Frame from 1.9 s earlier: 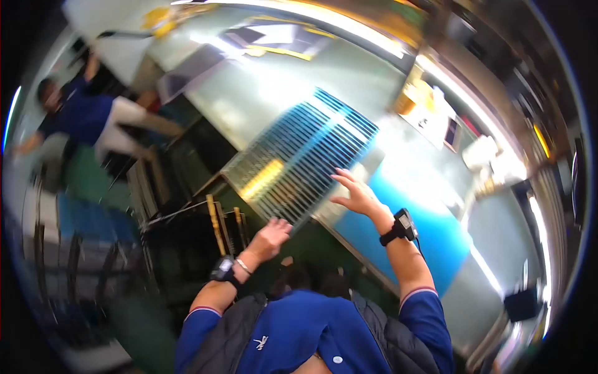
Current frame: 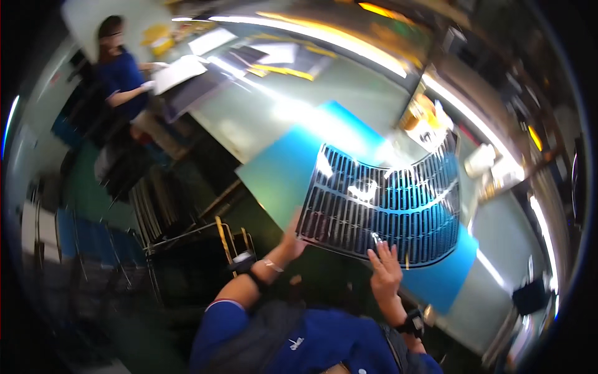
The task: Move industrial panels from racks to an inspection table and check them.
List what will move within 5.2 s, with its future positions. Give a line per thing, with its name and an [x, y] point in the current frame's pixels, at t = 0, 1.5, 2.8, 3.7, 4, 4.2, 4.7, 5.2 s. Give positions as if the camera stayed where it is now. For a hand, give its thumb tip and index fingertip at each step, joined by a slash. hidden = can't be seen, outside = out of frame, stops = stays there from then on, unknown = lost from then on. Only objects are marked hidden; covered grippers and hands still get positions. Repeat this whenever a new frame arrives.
black film with narrow slot pattern: [381, 208] [416, 238] [416, 239] [419, 243] [422, 242] [425, 244] [409, 244] [423, 242]
left hand: [305, 212]/[320, 211] [345, 240]/[362, 230] [333, 239]/[350, 230] [393, 185]/[394, 168] [384, 179]/[382, 163] [385, 182]/[383, 165] [394, 184]/[395, 165] [358, 222]/[359, 202]
right hand: [378, 261]/[368, 249] [449, 300]/[452, 297] [467, 241]/[471, 236] [459, 247]/[472, 239] [435, 302]/[459, 281] [436, 305]/[459, 285] [443, 255]/[449, 244] [446, 292]/[462, 280]

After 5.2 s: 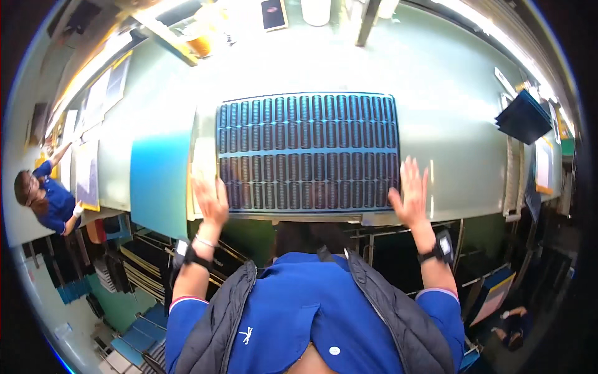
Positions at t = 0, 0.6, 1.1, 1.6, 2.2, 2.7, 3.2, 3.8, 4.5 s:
black film with narrow slot pattern: [307, 152] [301, 183] hidden hidden hidden hidden hidden hidden hidden
blue coated panel: hidden [304, 190] [298, 137] [266, 161] stops
blue coated panel: [161, 178] [161, 178] [148, 175] [150, 206] [163, 198] [163, 196] [182, 218] [164, 347] [182, 327]
black film with rounded rectangle pattern: hidden hidden hidden [146, 210] [156, 206] [156, 207] [139, 217] [176, 117] [184, 123]
left hand: [224, 182]/[209, 165] [185, 229]/[176, 212] [171, 238]/[168, 230] [183, 260]/[181, 261] [194, 242]/[204, 235] [193, 239]/[205, 228] [158, 232]/[158, 226] [170, 348]/[169, 348] [184, 326]/[185, 326]
right hand: [390, 188]/[406, 162] [430, 207]/[423, 200] [353, 142]/[366, 121] [231, 189]/[225, 179] [217, 243]/[209, 221] [214, 227]/[215, 216] [173, 217]/[180, 214] [224, 75]/[227, 80] [231, 84]/[236, 90]

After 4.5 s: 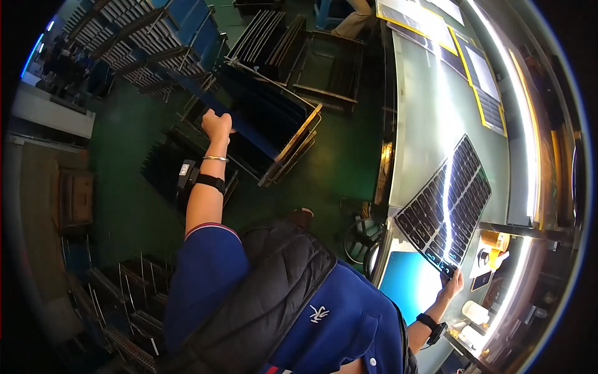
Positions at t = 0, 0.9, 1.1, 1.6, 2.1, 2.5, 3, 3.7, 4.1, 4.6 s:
black film with rounded rectangle pattern: [448, 206] [448, 204] [447, 202] [438, 271] [416, 311] [404, 305] stops
left hand: [225, 116]/[224, 115] [233, 90]/[217, 91] [302, 103]/[291, 83] [392, 249]/[405, 250] [427, 266]/[440, 260] [395, 254]/[409, 261] [388, 252]/[404, 260] [385, 243]/[401, 255] stops
right hand: [460, 269]/[454, 267] [457, 267]/[451, 266] [453, 268]/[448, 267] [415, 344]/[424, 330] [380, 360]/[382, 357] [364, 359]/[368, 359] [364, 359]/[368, 360] [399, 349]/[405, 350] [399, 348]/[403, 348] [402, 343]/[406, 348]

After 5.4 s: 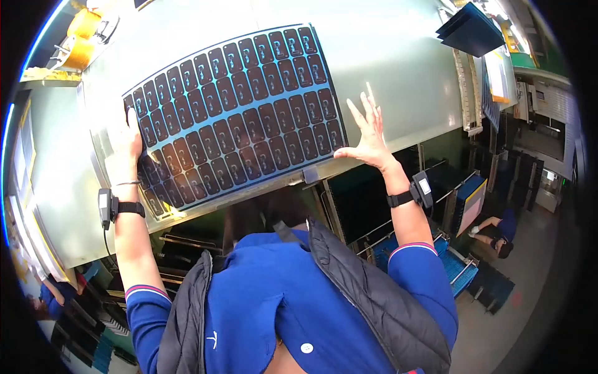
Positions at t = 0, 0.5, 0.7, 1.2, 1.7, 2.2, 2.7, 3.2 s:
black film with rounded rectangle pattern: [234, 114] [227, 119] [235, 116] [215, 121] [209, 162] [196, 175] hidden hidden
left hand: [132, 114]/[121, 106] [135, 120]/[120, 107] [138, 112]/[120, 98] [183, 209]/[155, 193] [163, 214]/[152, 208] [122, 217]/[127, 213] [106, 296]/[90, 258] [142, 231]/[144, 223]
right hand: [335, 156]/[349, 99] [268, 113]/[263, 84] [299, 52]/[316, 25] [333, 162]/[341, 135] [351, 181]/[334, 168] [367, 159]/[356, 153] unknown

